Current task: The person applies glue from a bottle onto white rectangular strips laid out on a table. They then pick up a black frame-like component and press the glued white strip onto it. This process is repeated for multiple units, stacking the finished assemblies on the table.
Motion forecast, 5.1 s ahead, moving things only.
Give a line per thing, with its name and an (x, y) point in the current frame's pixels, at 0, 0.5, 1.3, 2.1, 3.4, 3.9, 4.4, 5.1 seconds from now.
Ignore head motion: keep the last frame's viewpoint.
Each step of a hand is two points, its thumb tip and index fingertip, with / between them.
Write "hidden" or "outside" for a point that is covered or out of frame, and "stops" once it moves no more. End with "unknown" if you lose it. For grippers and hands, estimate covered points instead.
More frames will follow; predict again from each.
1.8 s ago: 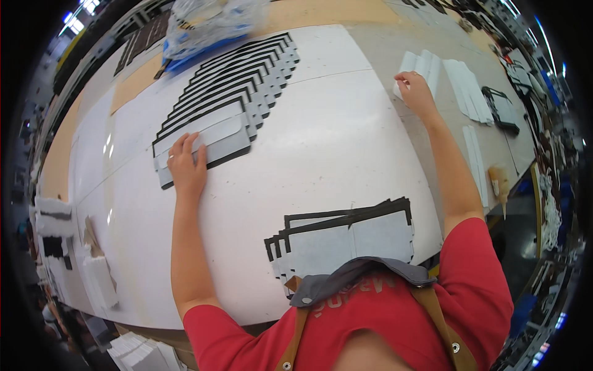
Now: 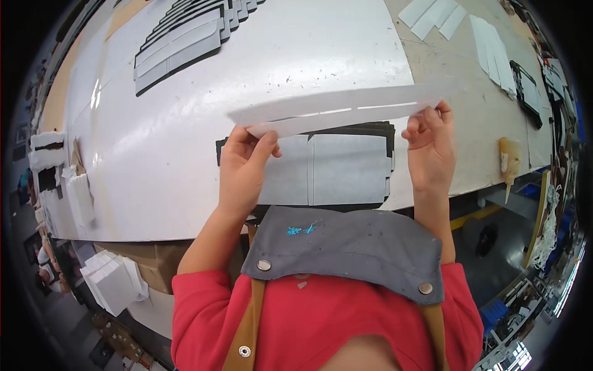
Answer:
white slotted strip: (341, 109) (317, 161) (315, 161) (314, 160) (314, 164) (297, 158) (287, 153) (260, 145)
black-edged gray panel: (312, 170) (312, 170) (312, 170) (312, 170) (312, 170) (296, 168) (288, 164) (263, 157)
left hand: (276, 136)/(273, 124) (251, 185)/(247, 169) (253, 181)/(255, 158) (248, 181)/(251, 161) (299, 179)/(306, 171) (234, 154)/(218, 130) (229, 139)/(219, 126) (190, 156)/(173, 142)
right hand: (430, 109)/(428, 96) (379, 182)/(389, 155) (379, 180)/(377, 160) (385, 173)/(383, 157) (331, 139)/(332, 136) (340, 136)/(340, 133) (353, 140)/(353, 118) (355, 126)/(354, 120)

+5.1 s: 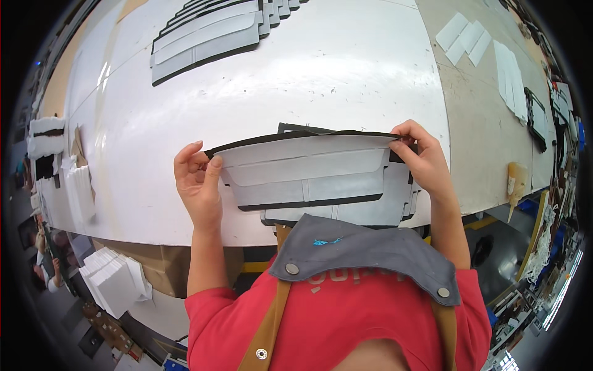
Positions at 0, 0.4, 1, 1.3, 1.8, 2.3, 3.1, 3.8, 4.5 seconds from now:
white slotted strip: (304, 158) (277, 127) (194, 41) stops
black-edged gray panel: (304, 170) (278, 139) (197, 51) stops
white slotted strip: (455, 36) (455, 36) (455, 36) (455, 36) (455, 36) (455, 36) (459, 35) (448, 133) (444, 134)
left hand: (218, 159)/(200, 142) (195, 134)/(182, 119) (146, 60)/(134, 57) (147, 59)/(135, 54) (126, 69)/(122, 68) (223, 3)/outside (433, 67)/(436, 62) (433, 144)/(442, 140) (431, 144)/(443, 139)
right hand: (391, 145)/(391, 139) (368, 112)/(370, 106) (252, 19)/outside (252, 19)/(250, 7) (283, 8)/outside (439, 54)/(438, 53) (439, 55)/(437, 52) (473, 123)/(469, 120) (467, 57)/(465, 55)

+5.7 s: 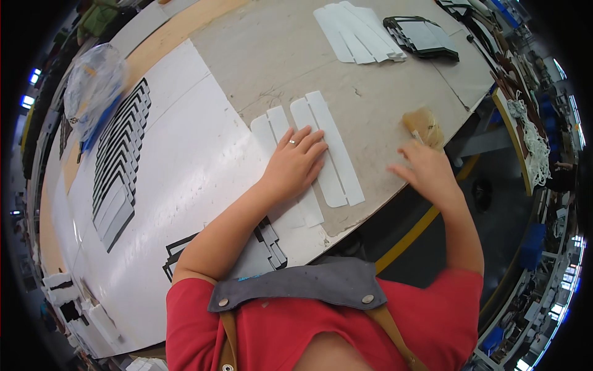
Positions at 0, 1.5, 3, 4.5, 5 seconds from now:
amber glue squeeze bottle: (423, 129) (423, 129) (301, 80) (305, 67) (327, 141)
left hand: (318, 161)/(323, 146) (352, 151)/(352, 133) (272, 166)/(269, 151) stops
right hand: (393, 167)/(403, 153) (404, 149)/(403, 141) (303, 73)/(312, 67) (305, 57)/(307, 56) (327, 144)/(329, 124)

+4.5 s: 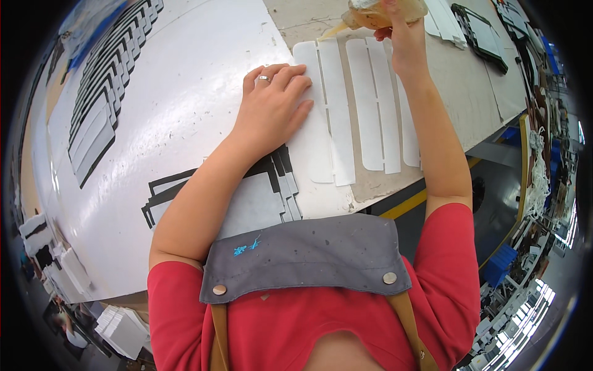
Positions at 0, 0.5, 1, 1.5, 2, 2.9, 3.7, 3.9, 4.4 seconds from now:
amber glue squeeze bottle: (385, 9) (392, 94) (409, 154) (387, 15) (403, 27) (448, 66) (423, 37) (429, 63) (449, 101)
left hand: (303, 102)/(306, 85) (301, 100)/(303, 83) (300, 97)/(305, 81) (302, 102)/(309, 85) (301, 102)/(309, 84) (303, 94)/(304, 81) (347, 122)/(354, 105) stops
right hand: outside/(381, 0) (393, 99)/(389, 78) (386, 198)/(407, 113) (376, 9)/(385, 0) (404, 19)/(399, 16) (463, 73)/(440, 59) (433, 30)/(424, 27) (438, 58)/(428, 52) (466, 101)/(445, 87)

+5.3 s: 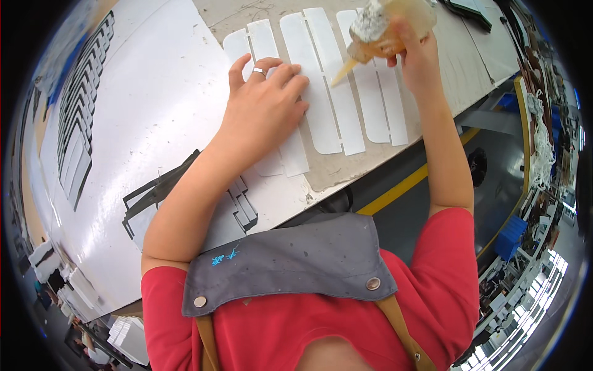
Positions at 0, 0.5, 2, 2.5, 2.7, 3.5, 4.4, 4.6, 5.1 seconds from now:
amber glue squeeze bottle: (392, 26) (422, 142) (412, 37) (435, 76) (444, 21) (431, 35) (420, 7) (416, 6) (442, 59)
left hand: (296, 103)/(302, 83) (296, 97)/(300, 80) (296, 100)/(308, 83) (302, 86)/(302, 78) (329, 83)/(322, 75) (347, 104)/(354, 92) stops
right hand: (400, 23)/(389, 19) (389, 180)/(438, 102) (417, 31)/(411, 24) (459, 70)/(434, 58) (458, 19)/(442, 10) (439, 30)/(430, 25) outside outside (450, 61)/(443, 51)

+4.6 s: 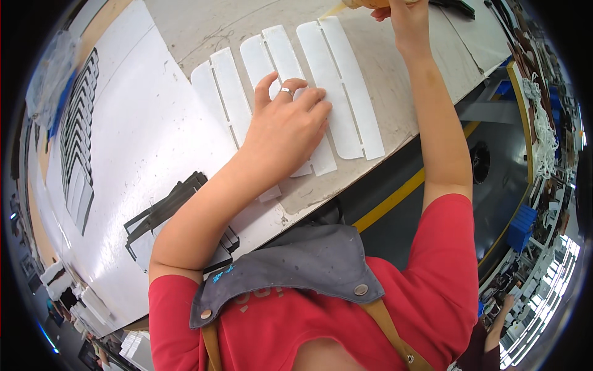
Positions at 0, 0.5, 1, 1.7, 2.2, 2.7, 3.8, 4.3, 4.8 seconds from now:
white slotted strip: (230, 124) (230, 124) (230, 124) (230, 124) (230, 124) (230, 124) (244, 119) (154, 147) (154, 227)
amber glue squeeze bottle: (380, 2) (417, 55) (447, 135) (430, 66) (413, 26) (445, 85) hidden (412, 88) (412, 88)
left hand: (316, 122)/(323, 109) (318, 119)/(325, 107) (315, 118)/(321, 106) (319, 126)/(327, 112) (322, 122)/(326, 112) (321, 120)/(327, 107) (241, 184)/(237, 174) (149, 194)/(147, 180) (137, 271)/(123, 259)
right hand: outside (425, 57)/(418, 46) (423, 174)/(464, 105) outside (416, 7)/(412, 4) (453, 88)/(447, 74) (334, 85)/(335, 54) (261, 111)/(276, 75) (178, 157)/(188, 123)

